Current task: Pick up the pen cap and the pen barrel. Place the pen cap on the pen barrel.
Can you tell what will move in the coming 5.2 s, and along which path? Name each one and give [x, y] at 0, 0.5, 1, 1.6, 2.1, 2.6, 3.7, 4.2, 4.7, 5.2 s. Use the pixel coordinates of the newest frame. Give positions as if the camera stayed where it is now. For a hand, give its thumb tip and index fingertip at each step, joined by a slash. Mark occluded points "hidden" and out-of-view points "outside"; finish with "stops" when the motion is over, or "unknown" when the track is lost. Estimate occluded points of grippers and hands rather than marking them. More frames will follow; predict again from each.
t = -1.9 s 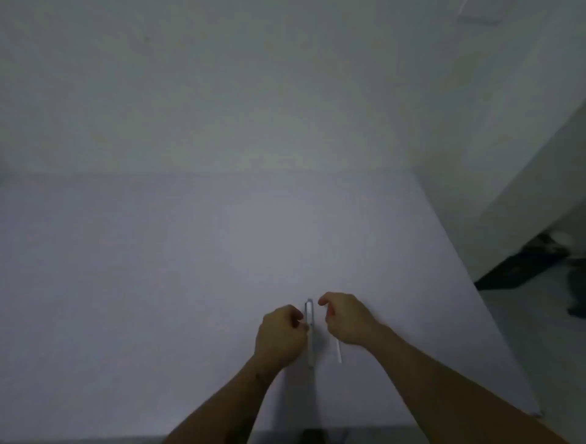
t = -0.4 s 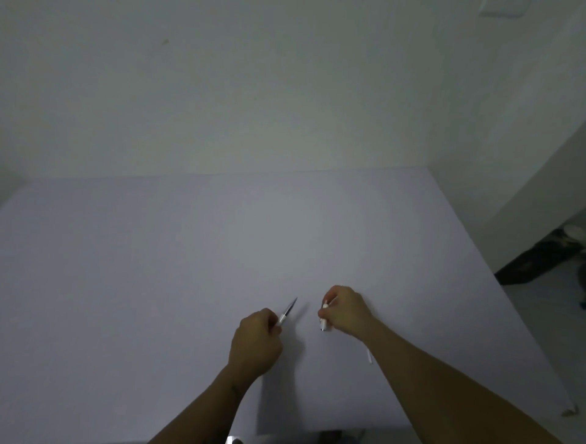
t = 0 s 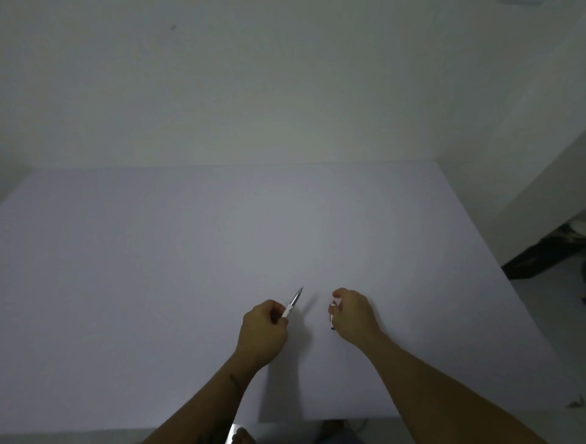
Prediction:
white pen barrel: [286, 313] [296, 295] [290, 288] [289, 281] [289, 279] [279, 285] [283, 287] stops
silver pen tip section: [297, 297] [310, 280] [306, 273] [301, 273] [304, 273] [297, 275] [299, 280] [294, 283] stops
left hand: [284, 318]/[285, 317] [297, 303]/[295, 298] [285, 292]/[291, 289] [279, 280]/[290, 282] [285, 277]/[290, 280] [286, 283]/[282, 282] [277, 281]/[281, 291] [275, 283]/[278, 294] stops
right hand: [335, 306]/[336, 299] [307, 284]/[301, 287] [304, 277]/[295, 271] [305, 269]/[298, 265] [304, 272]/[300, 271] [306, 277]/[298, 274] [306, 288]/[298, 279] [302, 284]/[297, 280] [299, 282]/[293, 286] [298, 278]/[296, 282]

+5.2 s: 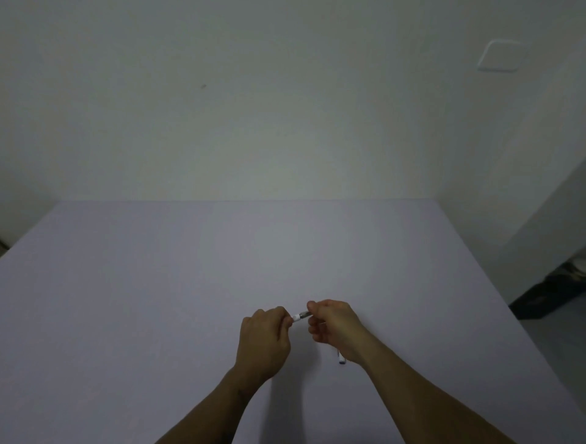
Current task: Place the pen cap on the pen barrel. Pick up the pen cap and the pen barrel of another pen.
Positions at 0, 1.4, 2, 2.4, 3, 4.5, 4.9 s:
white pen barrel: [295, 319] [321, 324] [313, 342] [314, 340] [336, 333] [326, 350] [330, 342]
silver pen tip section: [306, 314] [342, 321] [361, 339] [362, 341] stops
white pen refill: hidden [390, 375] [390, 375] [389, 364] [386, 348] [353, 319] [347, 315]
left hand: [286, 315]/[289, 326] [329, 326]/[329, 333] [320, 342]/[318, 357] [322, 344]/[324, 347] [336, 333]/[345, 336] [324, 351]/[326, 354] [327, 345]/[330, 347]
right hand: [309, 309]/[306, 313] [345, 318]/[343, 306] [359, 345]/[362, 333] [354, 340]/[353, 341] [377, 323]/[375, 331] [350, 321]/[351, 330] [344, 321]/[341, 326]

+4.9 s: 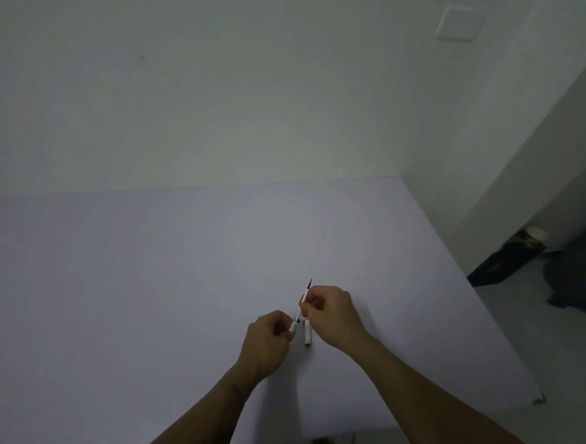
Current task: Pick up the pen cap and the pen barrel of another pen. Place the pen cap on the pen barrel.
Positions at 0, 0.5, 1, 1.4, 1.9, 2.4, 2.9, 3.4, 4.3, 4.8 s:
white pen barrel: [293, 327] [292, 323] [284, 330] [273, 322] [240, 340] [208, 347] [192, 349] [184, 353] [190, 346] [194, 344]
silver pen tip section: [326, 327] [326, 327] [317, 309] [291, 286] [254, 305] [218, 337] [202, 345] [194, 352] [200, 345] [203, 343]
white pen refill: [303, 300] [297, 307] [291, 314] [279, 308] [238, 333] hidden hidden hidden hidden hidden
left hand: [290, 329]/[292, 332] [288, 325]/[292, 325] [282, 335]/[285, 334] [273, 325]/[274, 325] [240, 344]/[241, 344] [209, 349]/[210, 347] [188, 350]/[192, 348] [180, 355]/[183, 352] [184, 348]/[188, 343] [188, 346]/[192, 342]
right hand: [304, 305]/[302, 310] [330, 319]/[327, 312] [323, 315]/[316, 311] [291, 287]/[289, 283] [258, 304]/[256, 298] [226, 332]/[223, 328] [203, 332]/[217, 335] [197, 332]/[212, 341] [213, 331]/[214, 336] [217, 333]/[216, 334]

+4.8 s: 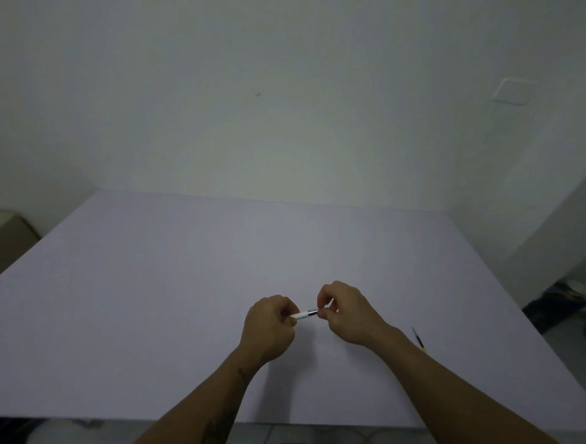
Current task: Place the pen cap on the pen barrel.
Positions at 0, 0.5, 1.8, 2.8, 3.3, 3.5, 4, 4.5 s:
right hand: [320, 308]/[321, 307] [317, 309]/[319, 306] [314, 312]/[312, 302] [317, 301]/[316, 310] [313, 305]/[313, 310] [309, 307]/[311, 310] [305, 306]/[307, 311] [310, 304]/[310, 306]

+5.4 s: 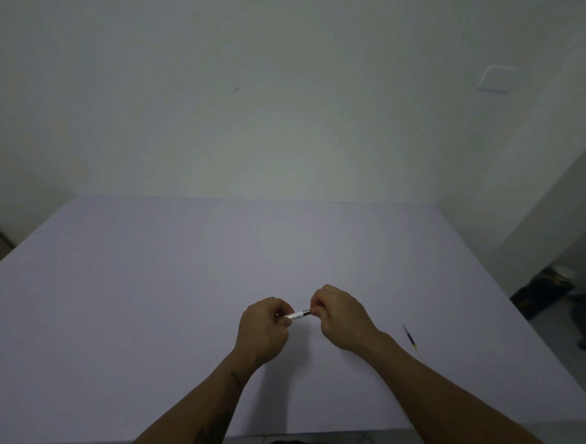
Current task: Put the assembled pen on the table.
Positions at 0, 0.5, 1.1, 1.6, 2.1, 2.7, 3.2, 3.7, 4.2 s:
white pen barrel: [293, 316] [318, 320] [328, 335] [336, 321] [351, 308] [363, 297] [396, 352] [393, 363] [397, 360]
white pen cap with clip: [364, 326] [364, 326] [363, 322] [366, 291] [369, 290] [380, 276] [385, 312] [377, 319] [385, 319]
silver pen tip section: [307, 312] [331, 310] [338, 325] [346, 312] [357, 301] hidden hidden hidden hidden
left hand: [286, 318]/[292, 316] [314, 322]/[315, 321] [324, 337]/[326, 337] [332, 325]/[336, 324] [347, 312]/[348, 310] [365, 301]/[363, 296] [351, 339]/[325, 313] [350, 339]/[323, 315] [344, 345]/[323, 317]
right hand: [314, 303]/[314, 307] [371, 317]/[368, 310] [363, 330]/[361, 322] [366, 295]/[366, 283] [365, 291]/[366, 286] [370, 288]/[365, 285] [385, 327]/[382, 320] [380, 333]/[379, 323] [389, 331]/[390, 321]

